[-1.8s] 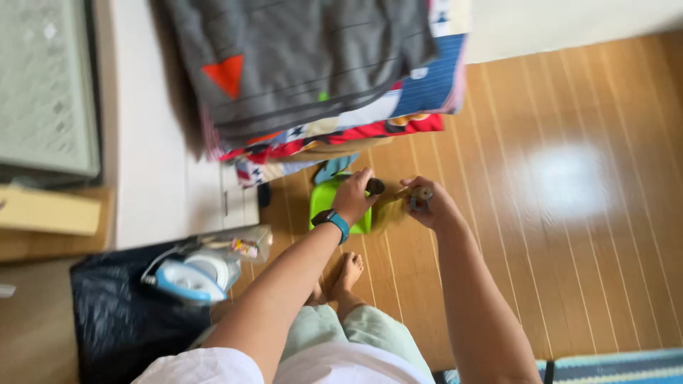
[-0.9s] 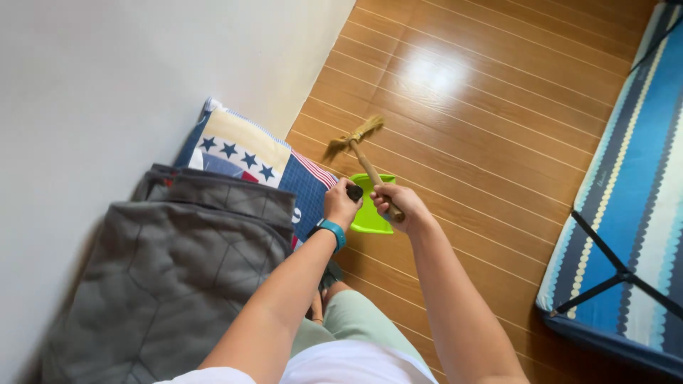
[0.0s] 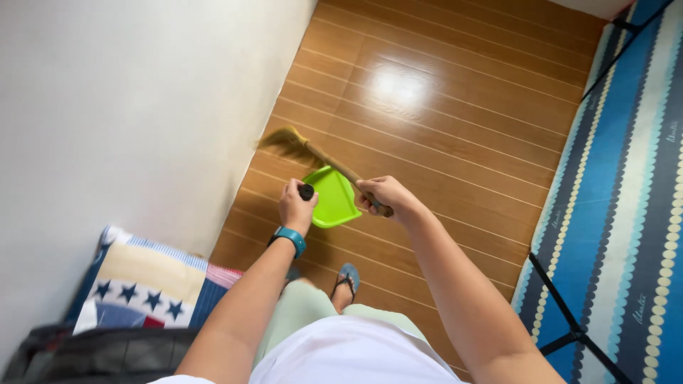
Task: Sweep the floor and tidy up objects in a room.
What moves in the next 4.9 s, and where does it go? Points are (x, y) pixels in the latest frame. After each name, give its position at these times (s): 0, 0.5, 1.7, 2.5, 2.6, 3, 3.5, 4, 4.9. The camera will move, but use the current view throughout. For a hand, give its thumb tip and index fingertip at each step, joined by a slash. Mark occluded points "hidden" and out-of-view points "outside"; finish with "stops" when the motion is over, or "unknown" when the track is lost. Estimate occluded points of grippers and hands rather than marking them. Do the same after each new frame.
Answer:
straw broom with wooden handle: (314, 151) (352, 20) outside outside outside outside outside outside outside
green long-handled dustpan: (329, 197) (336, 75) outside outside outside outside outside outside outside
left hand: (316, 193)/(302, 186) (322, 68)/(308, 61) outside outside outside outside outside outside outside
right hand: (360, 183)/(359, 194) (379, 64)/(376, 73) outside outside outside outside outside outside outside

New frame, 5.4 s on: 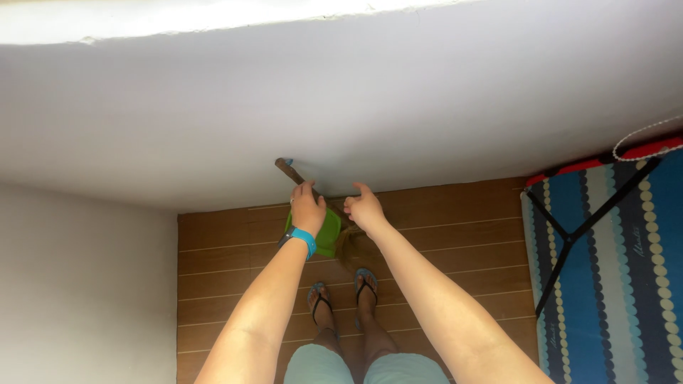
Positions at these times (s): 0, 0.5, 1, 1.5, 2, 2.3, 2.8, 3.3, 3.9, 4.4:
green long-handled dustpan: (320, 230) (325, 277) (325, 277) hidden hidden hidden hidden hidden hidden hidden
left hand: (320, 198)/(312, 181) (333, 196)/(327, 176) outside unknown
right hand: (349, 199)/(356, 183) (351, 206)/(349, 184) outside unknown

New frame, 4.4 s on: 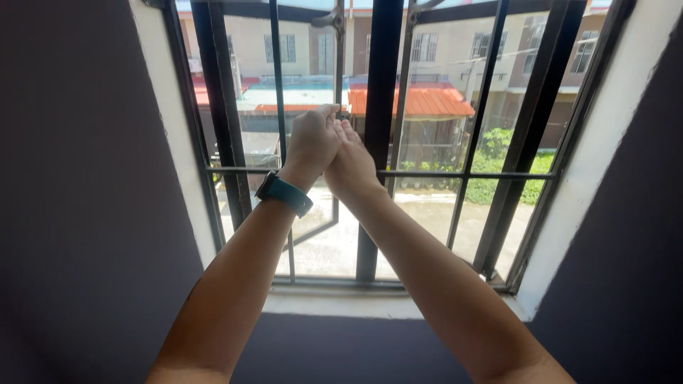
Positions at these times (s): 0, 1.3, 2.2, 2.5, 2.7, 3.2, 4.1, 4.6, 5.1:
left hand: (332, 113)/(336, 104) outside outside outside outside outside outside outside outside
right hand: (327, 151)/(329, 121) outside outside outside outside outside outside outside outside

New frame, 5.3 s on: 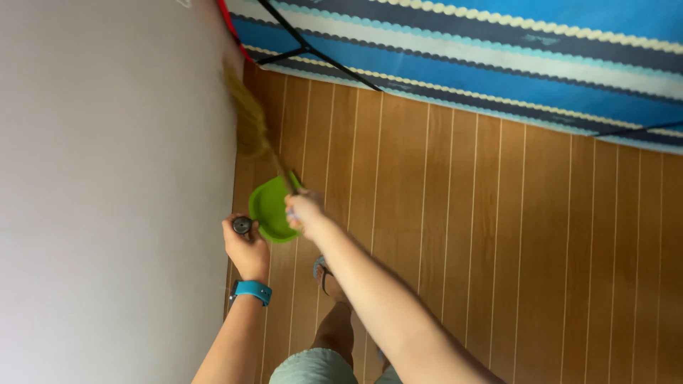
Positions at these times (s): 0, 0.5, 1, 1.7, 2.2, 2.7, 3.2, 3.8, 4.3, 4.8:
straw broom with wooden handle: (268, 147) (466, 211) (379, 247) (396, 330) outside outside outside outside outside outside
green long-handled dustpan: (273, 209) (305, 225) (300, 317) (291, 329) (346, 333) outside outside (496, 364) (533, 377) outside
left hand: (255, 223)/(244, 217) (270, 238)/(260, 231) (260, 312)/(256, 305) (278, 309)/(278, 301) (327, 324)/(333, 318) outside outside (480, 343)/(494, 339) (518, 350)/(533, 345) outside
right hand: (287, 198)/(288, 197) (409, 264)/(406, 260) (393, 277)/(393, 282) (395, 368)/(396, 377) outside outside outside (408, 378)/(398, 378) outside outside

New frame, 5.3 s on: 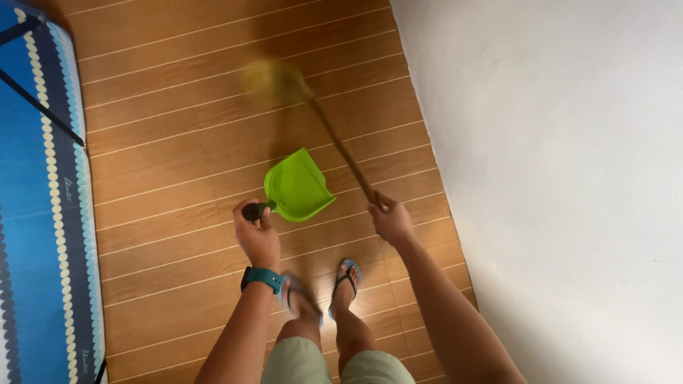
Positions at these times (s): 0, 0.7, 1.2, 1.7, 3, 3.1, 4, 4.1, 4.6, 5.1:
straw broom with wooden handle: (314, 103) (288, 24) (316, 43) outside (241, 16) outside (95, 87) (61, 166) (102, 138) outside
green long-handled dustpan: (296, 187) (255, 117) (262, 51) outside (186, 49) (180, 67) (126, 226) (122, 236) (81, 234) (71, 281)
left hand: (267, 208)/(254, 199) (227, 130)/(211, 123) (243, 65)/(230, 57) outside (183, 86)/(165, 85) (173, 105)/(156, 105) (127, 260)/(111, 267) (123, 275)/(106, 281) (89, 281)/(73, 289) (81, 324)/(65, 337)
right hand: (371, 204)/(375, 191) (341, 134)/(348, 126) (346, 110)/(346, 113) (369, 21)/(368, 25) (271, 44)/(269, 43) (242, 5)/(245, 2) (194, 135)/(199, 140) (175, 185)/(175, 187) (152, 134)/(160, 130) (87, 216)/(93, 215)

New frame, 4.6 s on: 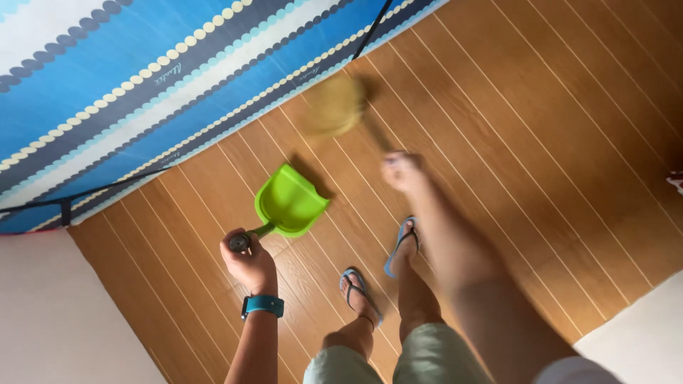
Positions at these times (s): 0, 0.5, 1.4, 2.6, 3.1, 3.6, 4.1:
straw broom with wooden handle: (364, 115) (280, 120) (280, 147) (470, 83) (619, 200) (538, 31) (649, 187)
green long-handled dustpan: (288, 202) (243, 214) (140, 236) (357, 108) (476, 71) (523, 17) outside
left hand: (252, 236)/(241, 232) (212, 246)/(197, 243) (111, 264)/(96, 263) (318, 115)/(311, 105) (437, 73)/(438, 57) (488, 8)/outside outside
right hand: (387, 154)/(394, 161) (312, 223)/(314, 223) (305, 194)/(308, 199) (477, 144)/(478, 151) (538, 291)/(537, 291) (497, 85)/(492, 94) (581, 194)/(579, 197)

